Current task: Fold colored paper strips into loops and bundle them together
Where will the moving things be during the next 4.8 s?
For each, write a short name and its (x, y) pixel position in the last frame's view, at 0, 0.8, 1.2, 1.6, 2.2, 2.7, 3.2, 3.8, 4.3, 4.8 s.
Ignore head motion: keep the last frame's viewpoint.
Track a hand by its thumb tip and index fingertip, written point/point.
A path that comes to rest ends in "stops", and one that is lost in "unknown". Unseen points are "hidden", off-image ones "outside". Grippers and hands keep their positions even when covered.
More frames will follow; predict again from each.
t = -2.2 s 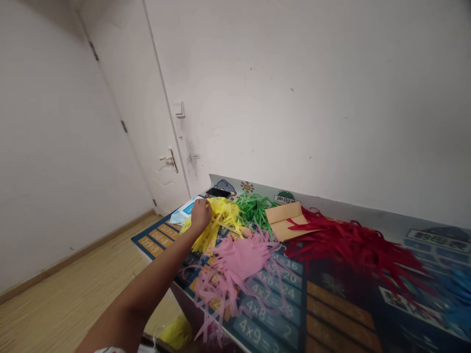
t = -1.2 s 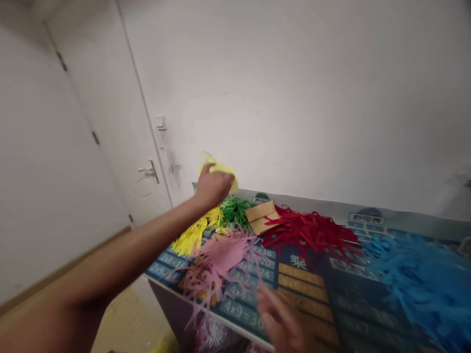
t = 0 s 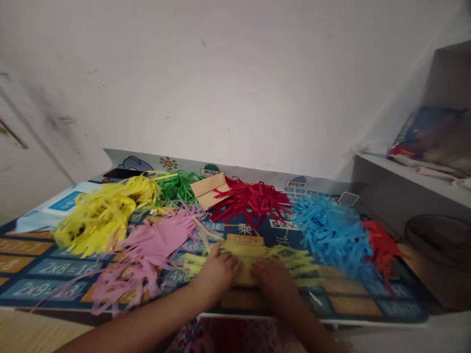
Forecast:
yellow fringed paper sheet: (246, 265) (254, 275) (245, 265) (246, 262) (250, 261) (252, 259) (249, 255) (249, 254) (252, 249) (248, 251)
left hand: (233, 267)/(238, 265) (243, 282)/(248, 278) unknown
right hand: (259, 278)/(248, 270) (288, 290)/(270, 268) (266, 270)/(264, 279) (258, 255)/(263, 262) (269, 248)/(273, 248) (270, 273)/(261, 260) (261, 250)/(265, 258) (258, 248)/(266, 255) (258, 253)/(260, 256) (262, 254)/(265, 256)

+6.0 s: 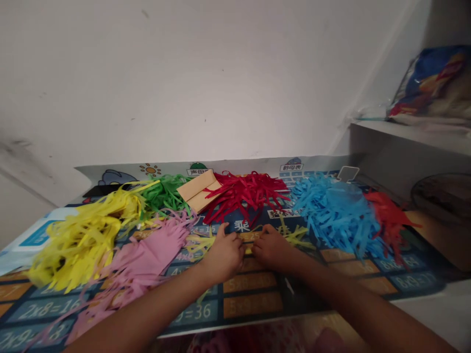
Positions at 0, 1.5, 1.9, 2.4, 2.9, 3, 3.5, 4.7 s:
yellow fringed paper sheet: (248, 249) (222, 281) outside outside (244, 342) outside (246, 351) outside
left hand: (244, 258)/(242, 256) (245, 337)/(254, 336) outside unknown
right hand: (257, 252)/(258, 255) (267, 321)/(267, 326) (255, 336)/(258, 344) (273, 241)/(272, 249) (278, 201)/(280, 201) (286, 199)/(287, 200) (254, 342)/(251, 347) outside

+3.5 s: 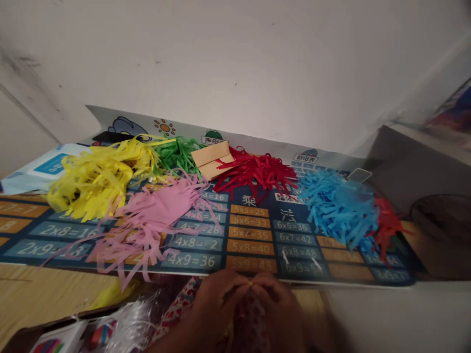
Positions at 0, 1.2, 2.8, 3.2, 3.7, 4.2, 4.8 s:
yellow fringed paper sheet: (244, 292) (247, 299) (218, 328) (251, 335) (209, 282) (210, 297) (223, 327)
white string: hidden hidden hidden hidden (326, 322) outside (243, 288)
left hand: (247, 284)/(251, 292) (247, 297)/(250, 303) (232, 316)/(226, 324) (249, 348)/outside (254, 311)/(245, 317) (265, 332)/(261, 334) (232, 287)/(227, 286)
right hand: (252, 287)/(249, 290) (250, 299)/(254, 302) (266, 317)/(264, 320) (266, 340)/(262, 345) outside/(467, 347) (466, 349)/(454, 343) (249, 297)/(251, 321)

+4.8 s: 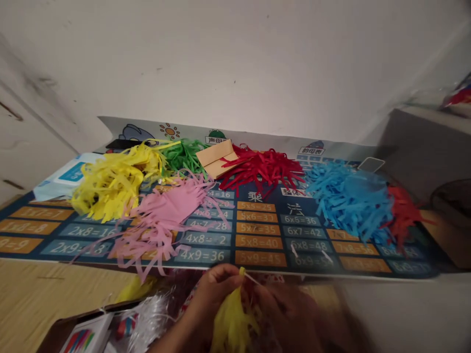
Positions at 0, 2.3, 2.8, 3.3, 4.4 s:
light green fringed paper sheet: hidden hidden (174, 153) (154, 79) (203, 202)
white string: (252, 279) hidden hidden hidden (331, 223)

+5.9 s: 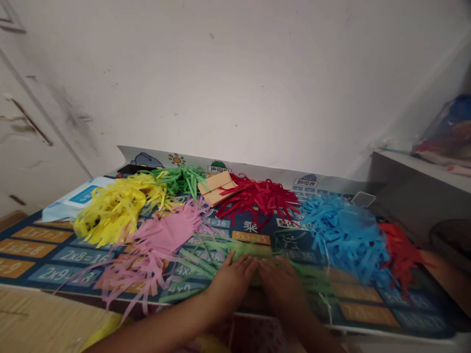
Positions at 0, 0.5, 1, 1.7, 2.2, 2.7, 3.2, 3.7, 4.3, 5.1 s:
light green fringed paper sheet: (256, 267) (252, 261) (249, 264) (256, 263) (248, 253) (248, 254) (248, 254) (251, 248) (248, 254) (249, 258)
left hand: (252, 282)/(259, 265) (239, 275)/(243, 270) (237, 253)/(233, 260) (239, 261)/(238, 263) (239, 262)/(236, 261) (235, 245)/(230, 256) (232, 248)/(234, 251) (245, 252)/(242, 255) (242, 260)/(243, 262) (234, 256)/(235, 261)
right hand: (266, 275)/(253, 270) (268, 270)/(264, 276) (261, 258)/(267, 266) (271, 262)/(268, 260) (257, 271)/(255, 260) (266, 253)/(269, 260) (265, 254)/(267, 254) (257, 253)/(257, 256) (256, 261)/(256, 263) (265, 262)/(267, 265)

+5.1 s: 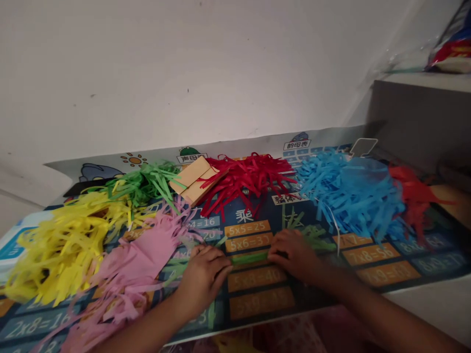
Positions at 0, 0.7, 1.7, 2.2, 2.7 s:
light green fringed paper sheet: (249, 258) (250, 256) (253, 258) (256, 255) outside
left hand: (230, 264)/(232, 268) (243, 263)/(242, 264) (238, 262)/(239, 263) (246, 260)/(249, 261) outside
right hand: (268, 255)/(270, 258) (259, 259)/(258, 260) (269, 256)/(271, 257) (265, 256)/(264, 259) outside

